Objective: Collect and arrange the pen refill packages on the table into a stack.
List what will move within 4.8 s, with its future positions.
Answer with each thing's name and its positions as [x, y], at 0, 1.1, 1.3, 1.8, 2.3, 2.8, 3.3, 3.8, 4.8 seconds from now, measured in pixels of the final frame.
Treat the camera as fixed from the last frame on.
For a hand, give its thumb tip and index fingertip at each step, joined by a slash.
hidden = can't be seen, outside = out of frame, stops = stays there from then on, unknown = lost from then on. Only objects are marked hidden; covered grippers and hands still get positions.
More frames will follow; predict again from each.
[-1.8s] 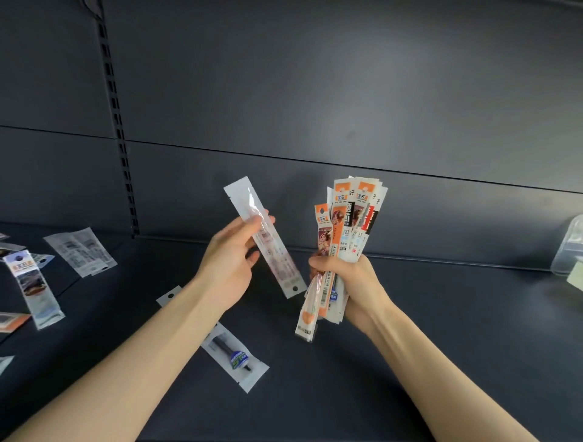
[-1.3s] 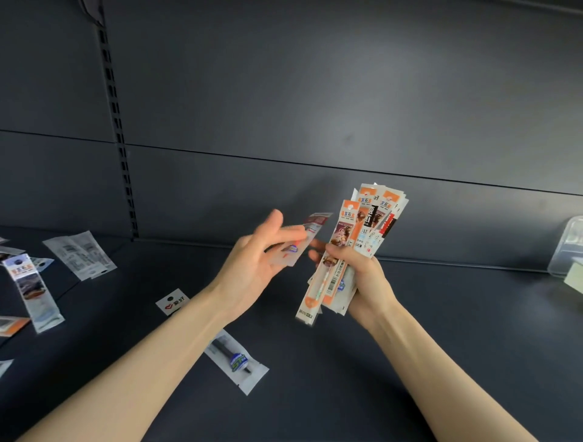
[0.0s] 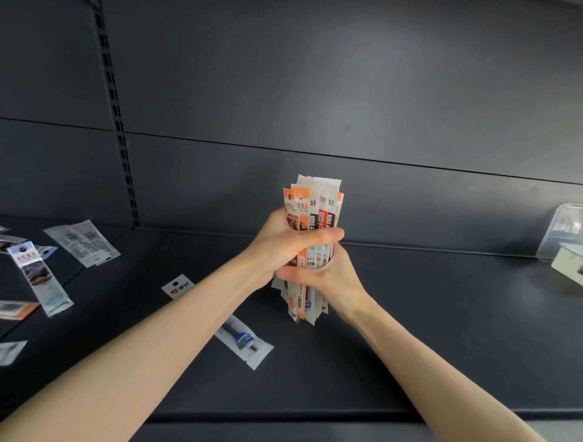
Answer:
bundle of orange and white refill packs: [310, 248] [325, 249] [323, 254] [325, 254] [319, 253] [181, 232] [88, 227] [121, 215] [120, 202]
black-label refill pack: [223, 325] [258, 274] [266, 276] [287, 232] [285, 247] [161, 232] [66, 222] [104, 211] [106, 197]
pair of white refill packs: [83, 243] [83, 243] [83, 243] [83, 243] [83, 243] [83, 243] [83, 243] [117, 251] [122, 202]
left hand: [339, 233]/[334, 212] [243, 274]/[243, 269] [257, 266]/[260, 269] [286, 226]/[254, 192] [286, 235]/[288, 222] [198, 200]/[204, 182] [104, 201]/[115, 182] [70, 252]/[102, 227] [84, 170]/[85, 167]
right hand: [281, 274]/[287, 238] [298, 272]/[292, 248] [298, 282]/[287, 250] [299, 272]/[286, 246] [292, 263]/[278, 238] [153, 267]/[160, 226] [57, 252]/[75, 222] [93, 236]/[101, 215] [91, 222]/[93, 194]

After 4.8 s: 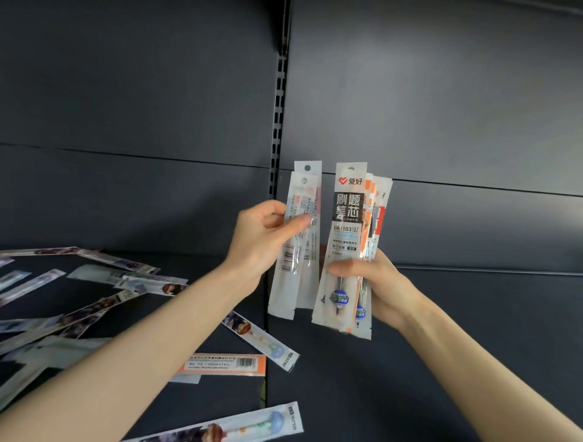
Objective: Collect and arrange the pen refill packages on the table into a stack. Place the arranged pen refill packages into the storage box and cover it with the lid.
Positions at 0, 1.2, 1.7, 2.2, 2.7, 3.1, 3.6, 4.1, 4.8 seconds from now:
bundle of orange and white refill packs: [353, 251] [370, 275] [367, 273] [353, 279] [344, 297] [340, 304] [343, 305] [326, 311] [326, 311]
pair of white refill packs: [297, 242] [332, 254] [339, 266] hidden hidden hidden hidden hidden hidden
blue cartoon refill pack: [255, 336] [255, 336] [255, 336] [255, 336] [255, 336] [255, 336] [255, 336] [255, 336] [193, 339]
slim orange refill pack: [210, 365] [210, 365] [210, 365] [210, 365] [210, 365] [210, 365] [210, 365] [210, 365] [169, 366]
wide blue cartoon refill pack: [214, 431] [214, 431] [214, 431] [214, 431] [214, 431] [214, 431] [214, 431] [214, 431] [148, 398]
left hand: [308, 218]/[306, 214] [364, 255]/[356, 247] [371, 251]/[344, 225] [381, 256]/[373, 240] [338, 271]/[316, 258] [327, 281]/[313, 274] [325, 285]/[320, 277] [271, 305]/[269, 289] [146, 389]/[168, 361]
right hand: [328, 272]/[311, 241] [348, 289]/[335, 259] [346, 295]/[334, 261] [325, 313]/[332, 265] [323, 296]/[331, 284] [336, 281]/[337, 271] [339, 278]/[339, 269] [310, 292]/[307, 284] [152, 372]/[188, 330]

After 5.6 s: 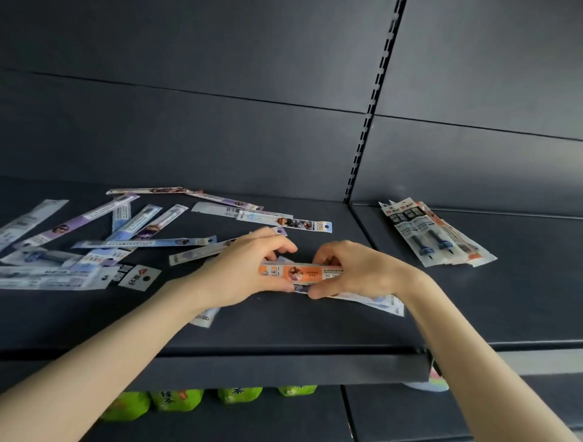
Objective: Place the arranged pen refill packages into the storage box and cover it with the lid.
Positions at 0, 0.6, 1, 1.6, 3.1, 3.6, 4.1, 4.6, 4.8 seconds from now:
blue cartoon refill pack: hidden hidden hidden [292, 237] [259, 233] [259, 216] [347, 168] hidden hidden
slim orange refill pack: [312, 272] [326, 237] [308, 213] [323, 215] [315, 190] [303, 187] [368, 148] hidden hidden
wide blue cartoon refill pack: [351, 293] [357, 266] [328, 254] [301, 247] [266, 246] [263, 226] hidden hidden hidden
long white refill pack: hidden [292, 223] [289, 205] [284, 189] [289, 200] [311, 230] hidden hidden hidden
slim blue refill pack: [273, 255] [273, 255] [273, 255] [273, 255] [273, 255] [273, 255] [273, 255] [279, 216] [284, 195]
bundle of blue and white refill packs: hidden hidden hidden hidden hidden hidden [352, 177] [353, 189] [326, 197]
left hand: [298, 286]/[302, 247] [284, 229]/[246, 192] [294, 195]/[296, 198] [289, 199]/[292, 190] [260, 169]/[258, 187] [253, 170]/[264, 166] [266, 222]/[269, 209] [274, 218]/[273, 218] [285, 198]/[283, 192]
right hand: [305, 291]/[311, 270] [316, 255]/[321, 244] [296, 230]/[300, 223] [295, 220]/[293, 220] [293, 179]/[290, 189] [268, 213]/[278, 216] [332, 175]/[333, 162] [318, 178]/[336, 195] [293, 187]/[296, 188]

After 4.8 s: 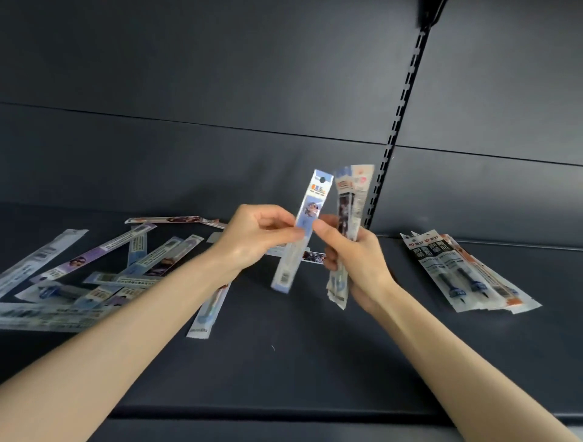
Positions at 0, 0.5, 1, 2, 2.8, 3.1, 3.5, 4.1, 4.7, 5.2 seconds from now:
slim blue refill pack: [302, 231] [313, 238] [320, 240] hidden hidden hidden hidden hidden hidden hidden
bundle of blue and white refill packs: [347, 235] [329, 229] [336, 232] [341, 226] [393, 202] [359, 216] [324, 234] [291, 227] [204, 194] [191, 196]
pair of cartoon refill packs: [210, 305] [220, 289] [228, 281] hidden hidden hidden hidden hidden hidden hidden
pale blue cartoon refill pack: [308, 256] [308, 256] [308, 256] [298, 246] [359, 190] [345, 196] hidden hidden hidden hidden
white red-label refill pack: hidden hidden hidden [287, 260] [285, 257] [275, 220] [299, 237] [274, 226] [192, 180] hidden
red-orange cartoon refill pack: [164, 220] [164, 220] [164, 220] [164, 220] [164, 220] [164, 220] [164, 220] [164, 220] [168, 218] [165, 208]
purple refill pack: [91, 254] [91, 254] [91, 254] [91, 254] [91, 254] [91, 254] [91, 254] [91, 254] [91, 254] [78, 249]
left hand: [304, 235]/[302, 229] [249, 276]/[243, 244] [258, 268]/[250, 260] [282, 262]/[278, 252] [305, 253]/[310, 235] [277, 201]/[277, 198] [299, 211]/[293, 208] [305, 191]/[312, 192] [154, 223]/[156, 211] [151, 220]/[146, 214]
right hand: [312, 224]/[315, 224] [300, 233]/[302, 228] [299, 229]/[307, 239] [308, 245]/[318, 243] [355, 196]/[354, 196] [323, 214]/[326, 216] [288, 251]/[282, 233] [255, 257]/[257, 240] [177, 201]/[189, 213] [166, 198]/[172, 212]

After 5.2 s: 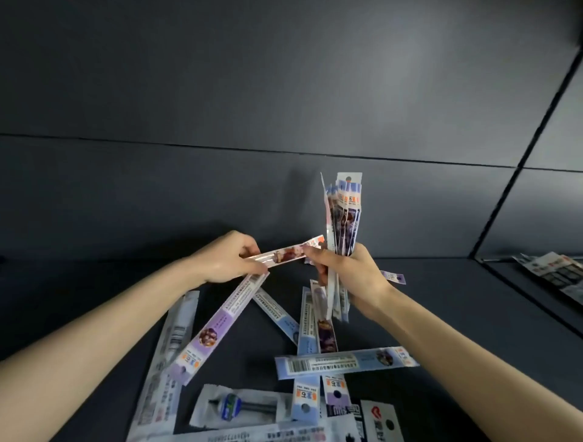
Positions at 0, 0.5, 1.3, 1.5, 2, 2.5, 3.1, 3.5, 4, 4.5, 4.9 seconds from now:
bundle of blue and white refill packs: [341, 244] [364, 202] [414, 293] [422, 297] [426, 319] [427, 319] [445, 315] [434, 286] [414, 286] [434, 267] [407, 276]
red-orange cartoon refill pack: [284, 254] [317, 195] [416, 310] hidden hidden hidden hidden hidden hidden hidden hidden
purple refill pack: [219, 326] [284, 315] [416, 257] [454, 339] hidden hidden hidden hidden hidden hidden hidden
light blue refill pack: [346, 361] [346, 361] [346, 361] [346, 361] [346, 361] [330, 363] [334, 354] [358, 213] [289, 188] [321, 178] [363, 202]
light blue refill pack: [308, 355] [308, 355] [308, 355] [308, 355] [308, 355] [308, 355] [308, 355] [336, 270] [313, 244] [338, 245] [332, 278]
black-label refill pack: [264, 434] [264, 434] [264, 434] [264, 434] [264, 434] [319, 403] [306, 370] [290, 325] [269, 315] [273, 319] [281, 329]
left hand: [270, 270]/[263, 264] [309, 226]/[308, 222] [301, 241]/[307, 220] [392, 380]/[390, 361] [315, 437]/[307, 333] [339, 412]/[326, 368] [322, 359]/[312, 365] [308, 255]/[312, 262] [261, 251]/[274, 255] [276, 250]/[291, 248] [299, 260]/[316, 261]
right hand: [304, 248]/[320, 266] [316, 196]/[309, 198] [368, 273]/[352, 290] [393, 266]/[351, 280] [369, 320]/[391, 335] [369, 317]/[390, 337] [389, 305]/[423, 332] [382, 277]/[371, 275] [371, 269]/[368, 277] [381, 255]/[385, 258] [355, 291]/[354, 275]

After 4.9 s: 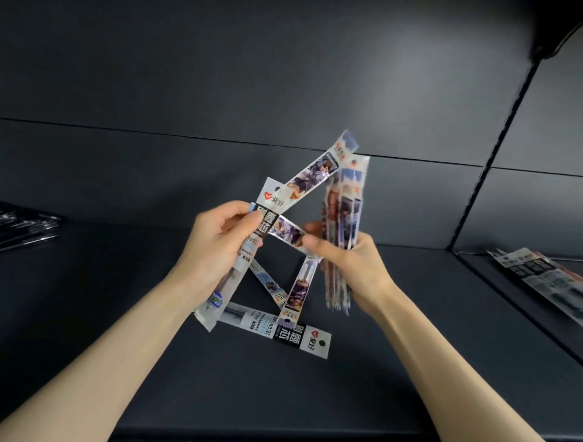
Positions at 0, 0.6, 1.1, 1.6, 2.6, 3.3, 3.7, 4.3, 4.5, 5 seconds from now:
bundle of blue and white refill packs: [343, 232] [355, 236] [357, 238] [346, 249] [324, 253] [247, 271] [235, 267] [214, 229] [216, 230] [208, 224]
light blue refill pack: [312, 176] [330, 192] [343, 223] hidden hidden hidden hidden hidden hidden hidden
black-label refill pack: [241, 255] [268, 274] [259, 251] [327, 254] [315, 250] hidden hidden hidden hidden hidden
black-label refill pack: [264, 324] [264, 324] [264, 324] [264, 324] [293, 252] [228, 292] [213, 277] hidden hidden hidden
white barcode refill pack: [163, 291] [163, 291] [163, 291] [163, 291] [163, 291] hidden hidden [153, 289] [140, 281] [110, 232]
left hand: [261, 213]/[272, 213] [283, 233]/[289, 231] [259, 212]/[263, 210] [278, 265]/[280, 258] [294, 263]/[293, 253] [284, 242]/[281, 228] [266, 266]/[270, 248] [180, 291]/[176, 263] [175, 283]/[168, 276] [149, 203]/[162, 224]
right hand: [302, 240]/[304, 230] [320, 219]/[322, 230] [323, 224]/[330, 231] [310, 248]/[305, 243] [293, 248]/[284, 234] [222, 313]/[225, 268] [201, 316]/[206, 273] [188, 249]/[197, 251] [189, 244]/[199, 250] [180, 247]/[191, 249]

